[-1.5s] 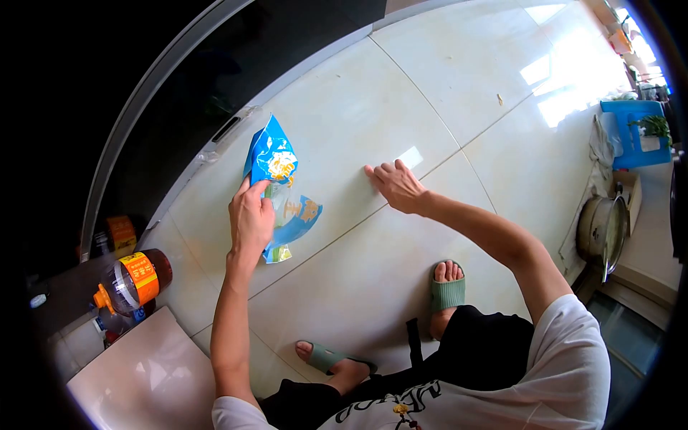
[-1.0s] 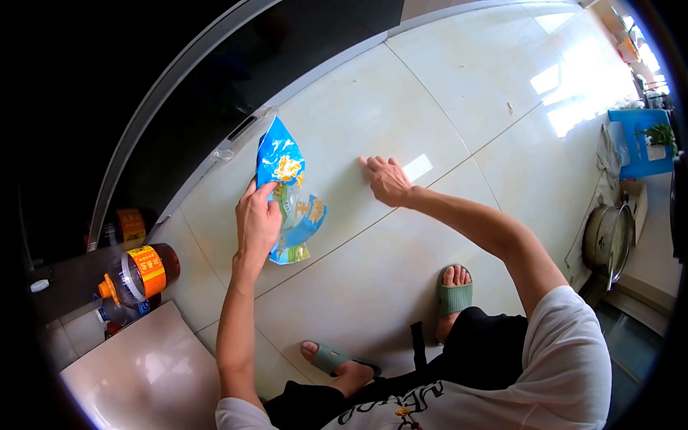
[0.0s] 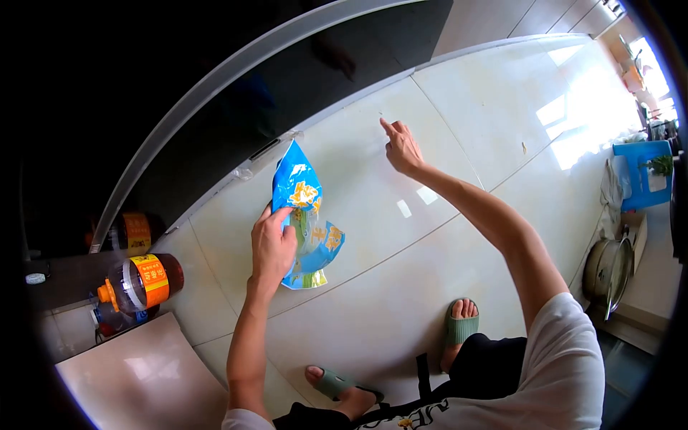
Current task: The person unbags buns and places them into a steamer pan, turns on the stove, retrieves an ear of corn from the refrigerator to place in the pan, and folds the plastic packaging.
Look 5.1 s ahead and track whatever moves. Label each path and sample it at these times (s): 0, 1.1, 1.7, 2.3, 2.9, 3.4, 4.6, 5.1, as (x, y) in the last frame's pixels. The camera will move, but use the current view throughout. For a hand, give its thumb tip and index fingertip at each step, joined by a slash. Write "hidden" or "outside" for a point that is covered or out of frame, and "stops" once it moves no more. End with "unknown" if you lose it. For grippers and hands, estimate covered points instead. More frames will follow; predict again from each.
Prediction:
right hand: (392, 143)/(381, 121) (380, 128)/(370, 118) (411, 200)/(394, 180) (306, 231)/(301, 229) (375, 198)/(357, 181) (366, 235)/(350, 216) (396, 193)/(382, 175) (393, 187)/(378, 168)

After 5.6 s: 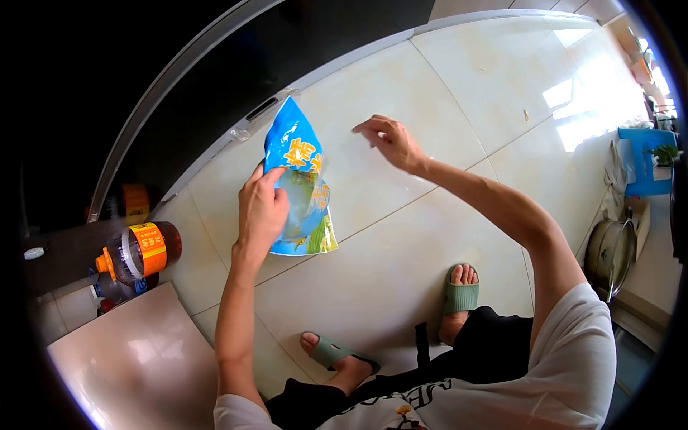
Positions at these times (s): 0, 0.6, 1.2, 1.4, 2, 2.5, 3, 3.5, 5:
blue plastic corn bag: (298, 181) (401, 134) (466, 120) (477, 113) (471, 122) (438, 159) (433, 165) (428, 169) (372, 210)
small yellowish food scrap: (526, 115) (526, 115) (520, 115) (517, 93) hidden hidden hidden hidden hidden
left hand: (274, 191)/(280, 173) (373, 134)/(384, 120) (458, 125)/(463, 109) (474, 121)/(479, 107) (461, 134)/(467, 108) (422, 183)/(427, 153) (416, 192)/(420, 161) (411, 197)/(414, 167) (350, 241)/(357, 214)
right hand: (365, 135)/(354, 130) (473, 124)/(469, 112) (520, 117)/(523, 117) (517, 101)/(515, 97) (522, 99)/(527, 85) (520, 93)/(521, 81) (508, 81)/(513, 79) (487, 74)/(488, 70) (477, 111)/(474, 110)

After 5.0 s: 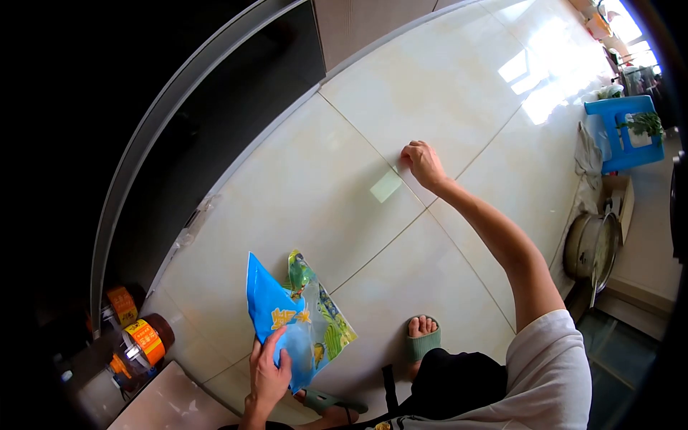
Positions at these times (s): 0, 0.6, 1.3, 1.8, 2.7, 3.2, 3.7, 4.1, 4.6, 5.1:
blue plastic corn bag: (298, 320) (286, 324) (283, 323) (273, 317) (268, 333) (265, 338) (266, 342) (256, 335) (290, 326) (316, 320)
left hand: (284, 352)/(284, 330) (276, 358)/(274, 336) (275, 357)/(273, 335) (278, 352)/(273, 325) (266, 365)/(254, 340) (262, 369)/(252, 346) (265, 373)/(256, 350) (268, 369)/(256, 347) (279, 355)/(272, 328) (290, 369)/(281, 330)
right hand: (408, 156)/(405, 155) (329, 142)/(325, 143) (330, 149)/(330, 152) (304, 355)/(294, 352) (272, 174)/(260, 157) (272, 166)/(256, 149) (258, 181)/(258, 172) (269, 369)/(267, 363) (304, 291)/(291, 286) (479, 195)/(485, 175)

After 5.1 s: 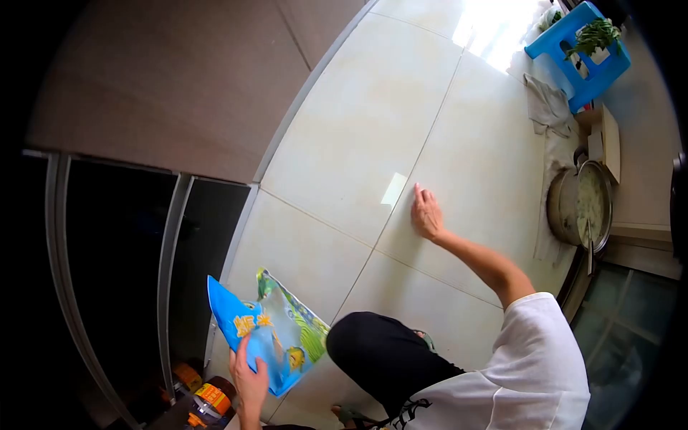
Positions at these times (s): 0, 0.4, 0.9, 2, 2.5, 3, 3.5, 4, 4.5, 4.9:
blue plastic corn bag: (268, 331) (286, 303) (316, 246) (307, 248) (307, 247) (308, 246) (308, 247) (306, 243) (302, 243) (299, 246)
left hand: (256, 361)/(247, 337) (259, 330)/(254, 301) (291, 266)/(286, 240) (293, 272)/(288, 249) unknown
right hand: (415, 205)/(417, 184) (423, 216)/(420, 197) (395, 192)/(396, 169) (392, 186)/(390, 174) (393, 183)/(388, 170) (389, 192)/(385, 183) (392, 197)/(386, 185) (346, 222)/(339, 225) (364, 205)/(354, 194) (384, 198)/(383, 197)

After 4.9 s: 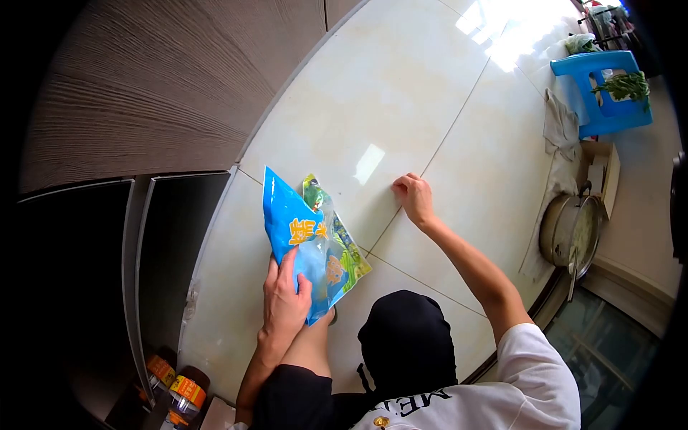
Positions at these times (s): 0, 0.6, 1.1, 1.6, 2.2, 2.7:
right hand: (397, 187)/(396, 186) (402, 145)/(399, 130) (412, 95)/(403, 80) (385, 148)/(370, 128) (371, 119)/(356, 100) (366, 164)/(352, 143)

